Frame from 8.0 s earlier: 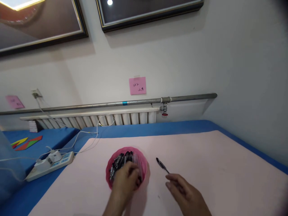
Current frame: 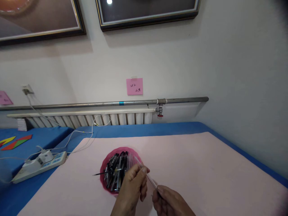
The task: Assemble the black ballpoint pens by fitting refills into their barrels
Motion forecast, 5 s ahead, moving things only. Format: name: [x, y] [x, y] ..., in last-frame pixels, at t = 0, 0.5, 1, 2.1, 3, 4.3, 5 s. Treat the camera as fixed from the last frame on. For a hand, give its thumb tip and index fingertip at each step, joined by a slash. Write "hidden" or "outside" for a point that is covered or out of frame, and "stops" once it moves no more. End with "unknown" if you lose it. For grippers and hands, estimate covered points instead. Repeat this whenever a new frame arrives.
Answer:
thin black ink refill: [108, 172] [108, 172] [108, 172] [107, 163] hidden hidden hidden
left hand: [146, 164]/[147, 172] [147, 166]/[146, 172] [146, 165]/[144, 173] [109, 164]/[113, 161] [124, 164]/[124, 157] [93, 155]/[105, 166] [102, 150]/[108, 167]
right hand: [157, 183]/[153, 199] [157, 178]/[150, 199] [154, 186]/[154, 198] [151, 175]/[151, 177] [154, 175]/[153, 179] [199, 149]/[183, 149] [192, 143]/[179, 155]

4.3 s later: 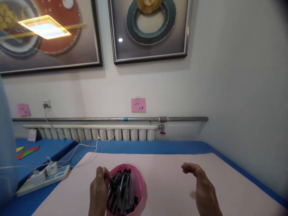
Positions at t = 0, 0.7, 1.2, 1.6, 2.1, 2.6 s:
left hand: [99, 168]/[109, 181] [107, 164]/[110, 183] [108, 165]/[112, 182] [120, 182]/[122, 183] [119, 180]/[119, 183] [114, 170]/[112, 178]
right hand: [197, 168]/[184, 168] [192, 163]/[182, 175] [188, 164]/[180, 174] [143, 170]/[142, 169] [140, 173]/[138, 177] [138, 176]/[135, 177]

